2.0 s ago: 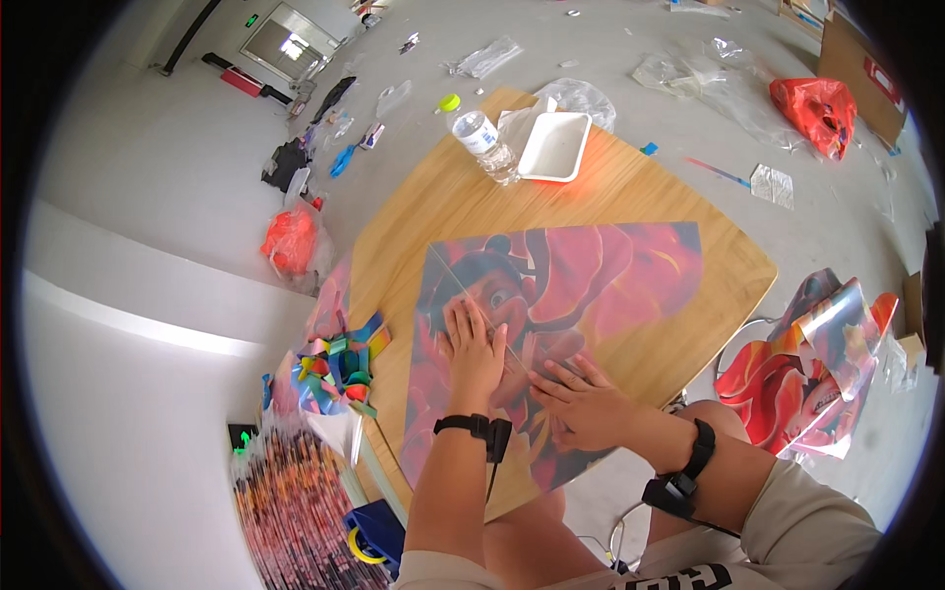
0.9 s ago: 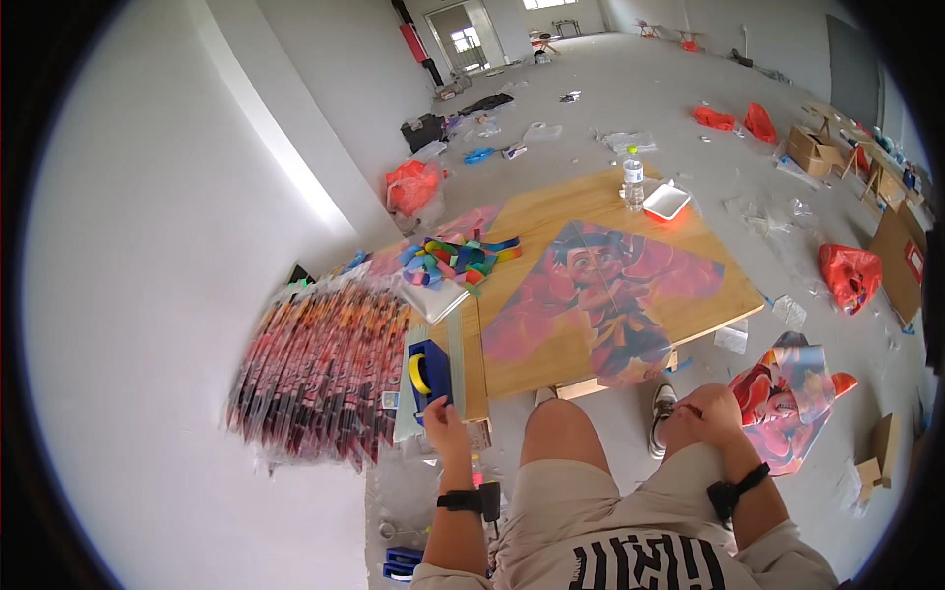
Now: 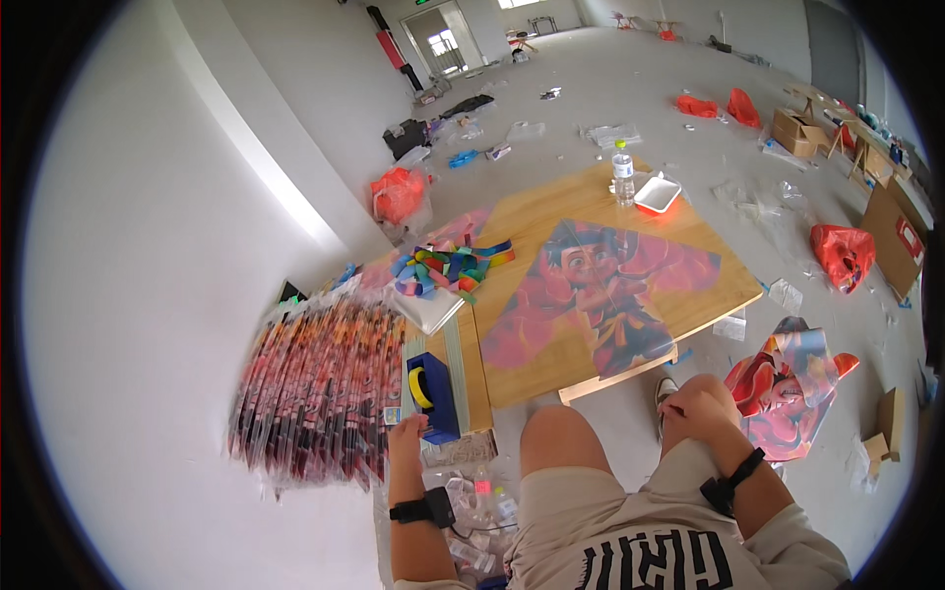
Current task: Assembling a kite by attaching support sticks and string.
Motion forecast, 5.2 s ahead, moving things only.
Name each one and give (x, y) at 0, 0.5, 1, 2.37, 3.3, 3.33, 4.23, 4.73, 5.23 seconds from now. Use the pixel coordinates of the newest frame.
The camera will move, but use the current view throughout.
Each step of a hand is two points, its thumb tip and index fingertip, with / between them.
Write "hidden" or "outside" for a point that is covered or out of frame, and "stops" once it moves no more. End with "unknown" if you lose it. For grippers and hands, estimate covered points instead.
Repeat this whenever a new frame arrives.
left hand: (413, 414)/(424, 417) (428, 445)/(436, 448) (437, 450)/(438, 456) (601, 424)/(597, 422) (602, 329)/(595, 328) (601, 324)/(594, 322) (598, 303)/(592, 300) (596, 303)/(591, 301) (592, 301)/(584, 295)
right hand: (668, 414)/(665, 413) (660, 412)/(657, 412) (664, 412)/(662, 413) (608, 432)/(601, 433) (616, 348)/(616, 359) (616, 342)/(615, 354) (617, 312)/(603, 325) stops

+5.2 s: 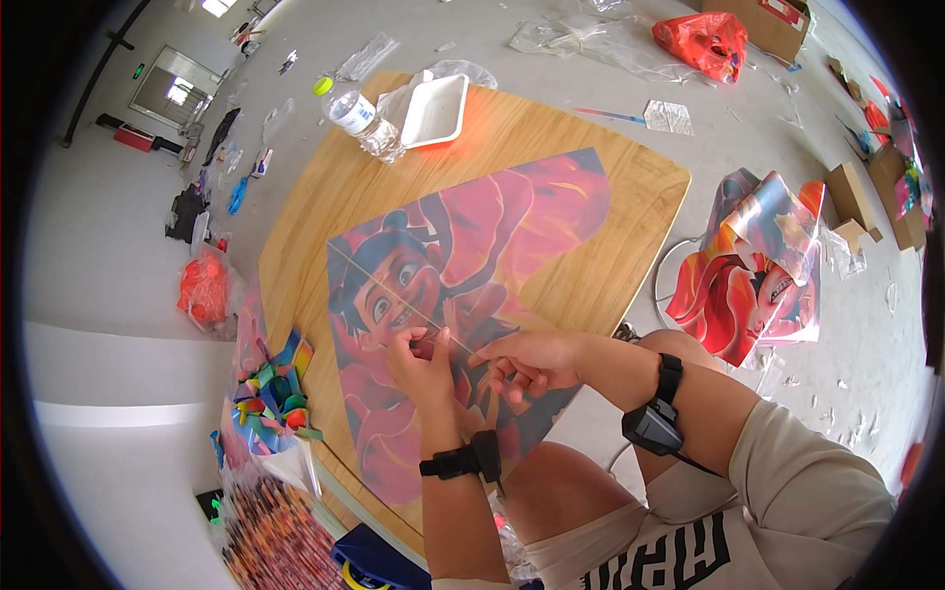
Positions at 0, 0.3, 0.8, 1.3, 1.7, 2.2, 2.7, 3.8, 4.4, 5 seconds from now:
left hand: (439, 334)/(423, 335) (443, 354)/(440, 334) (459, 384)/(467, 346) (457, 396)/(481, 357) (512, 458)/(521, 419) outside/(354, 589) (391, 567)/(397, 560) (424, 580)/(416, 573) (437, 563)/(440, 563) outside
right hand: (481, 356)/(476, 370) (483, 354)/(476, 369) (485, 350)/(482, 369) (518, 282)/(513, 302) (515, 287)/(506, 302) (622, 271)/(607, 296) (621, 413)/(617, 428) (623, 398)/(619, 414) (629, 403)/(623, 416) outside

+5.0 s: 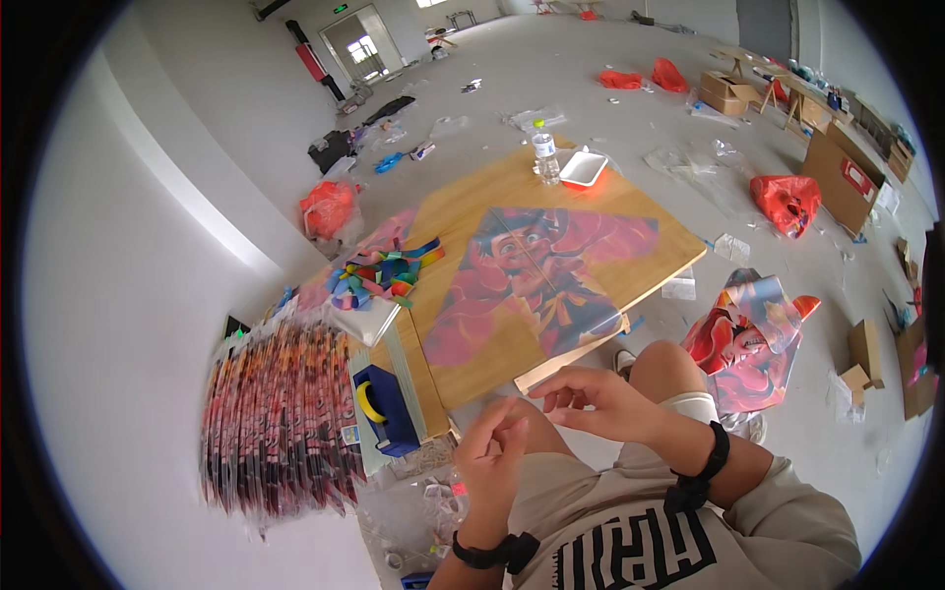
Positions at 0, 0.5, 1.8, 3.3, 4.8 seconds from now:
left hand: (520, 425)/(507, 400) (546, 427)/(514, 390) (534, 365)/(529, 360) (544, 298)/(540, 295) (548, 321)/(555, 306)
right hand: (555, 415)/(541, 398) (550, 420)/(548, 417) (561, 374)/(557, 374) (565, 303)/(554, 315) (584, 298)/(572, 309)

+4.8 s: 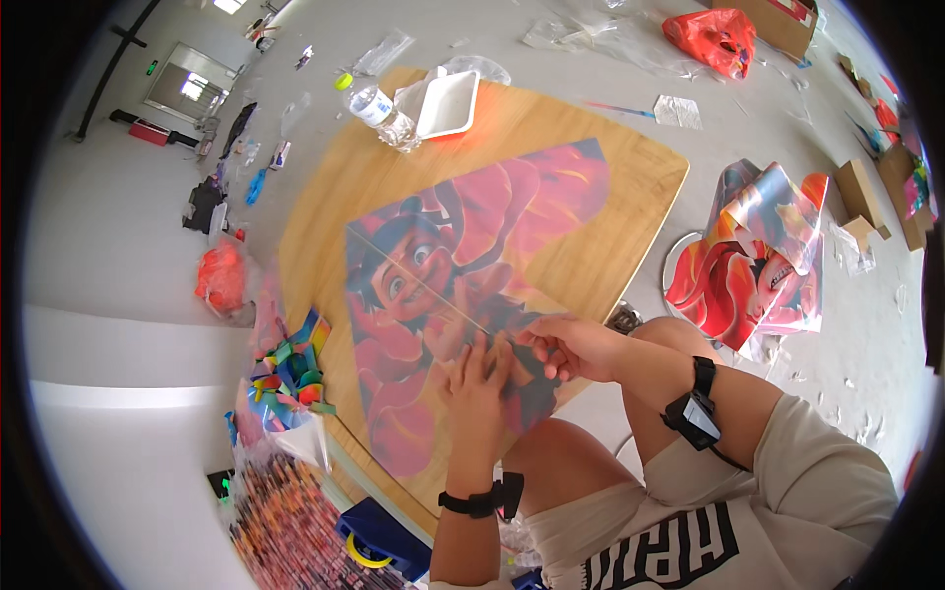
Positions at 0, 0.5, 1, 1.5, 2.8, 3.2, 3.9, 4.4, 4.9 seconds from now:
left hand: (496, 375)/(496, 349) (507, 348)/(469, 321) (457, 321)/(432, 299) (518, 373)/(486, 343) (510, 458)/(477, 431) (429, 559)/(418, 552) (451, 525)/(436, 519) (457, 514)/(451, 511) (491, 474)/(495, 465)
right hand: (531, 328)/(521, 346) (533, 330)/(522, 344) (527, 329)/(515, 343) (525, 329)/(512, 342) (633, 380)/(622, 388) (589, 372)/(582, 387) (633, 354)/(621, 369) (646, 343)/(633, 357) (638, 348)/(626, 362)

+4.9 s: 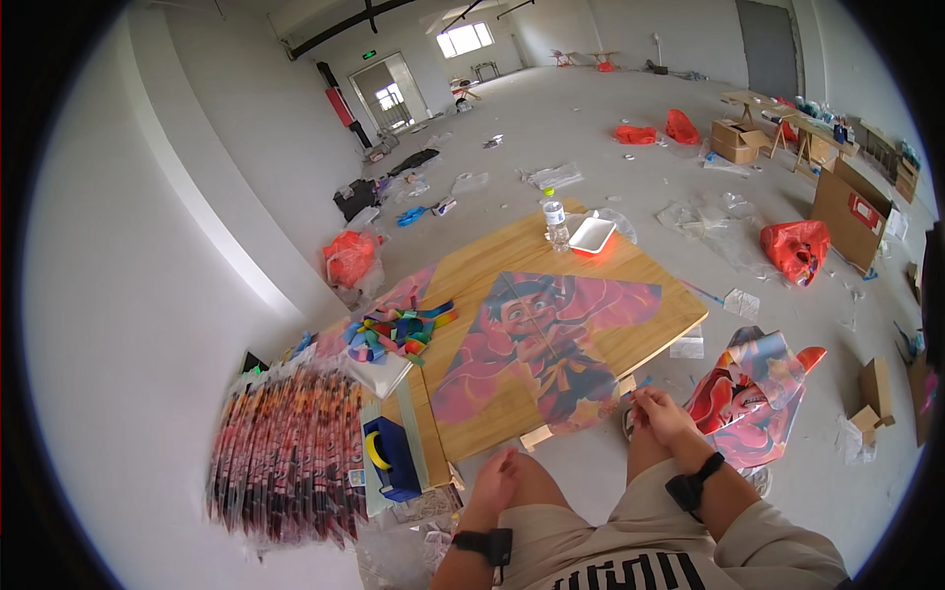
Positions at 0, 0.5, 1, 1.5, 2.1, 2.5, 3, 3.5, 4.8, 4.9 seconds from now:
cartoon-printed kite with support stick: (543, 341) (545, 340) (553, 331) (604, 374) (618, 437) (657, 444) (675, 441) (690, 428) (568, 444) (576, 446)
left hand: (504, 454)/(510, 452) (557, 425)/(557, 428) (516, 355)/(519, 360) (630, 519)/(623, 510) (546, 479)/(546, 469) (397, 437)/(423, 423) (472, 451)/(502, 428) (533, 480)/(543, 452) (529, 473)/(519, 455) (559, 485)/(555, 463)
right hand: (640, 393)/(629, 402) (643, 392)/(631, 404) (634, 393)/(623, 403) (687, 381)/(623, 388) (704, 422)/(674, 411) (703, 416)/(677, 407) (713, 416)/(691, 410) (723, 415)/(704, 412) (573, 515)/(550, 455) (562, 521)/(547, 454)

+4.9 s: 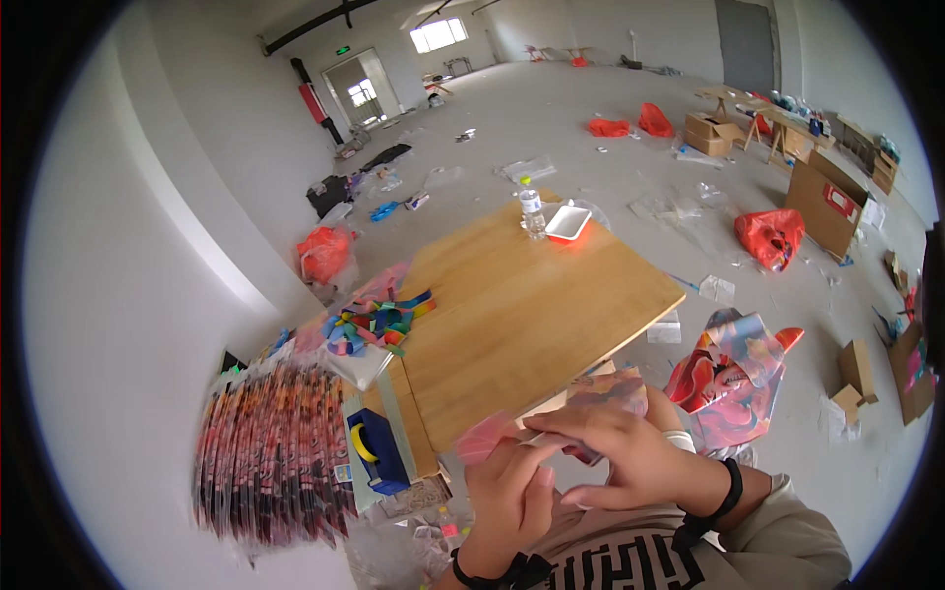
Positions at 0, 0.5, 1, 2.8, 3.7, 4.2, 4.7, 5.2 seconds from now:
cartoon-printed kite with support stick: (569, 420) (561, 466) (551, 476) (541, 477) (543, 476) (542, 478) (565, 467) (494, 463)
left hand: (556, 460)/(551, 437) (527, 441)/(509, 441) (479, 439)/(487, 444) (486, 455)/(479, 453) (484, 442)/(478, 452) (484, 436)/(477, 449) (478, 440)/(472, 439) (386, 428)/(377, 416)
right hand: (563, 495)/(543, 426) (554, 452)/(554, 444) (543, 457)/(550, 447) (532, 466)/(542, 456) (536, 463)/(542, 457) (538, 464)/(541, 457) (571, 449)/(540, 434) (602, 471)/(570, 453)

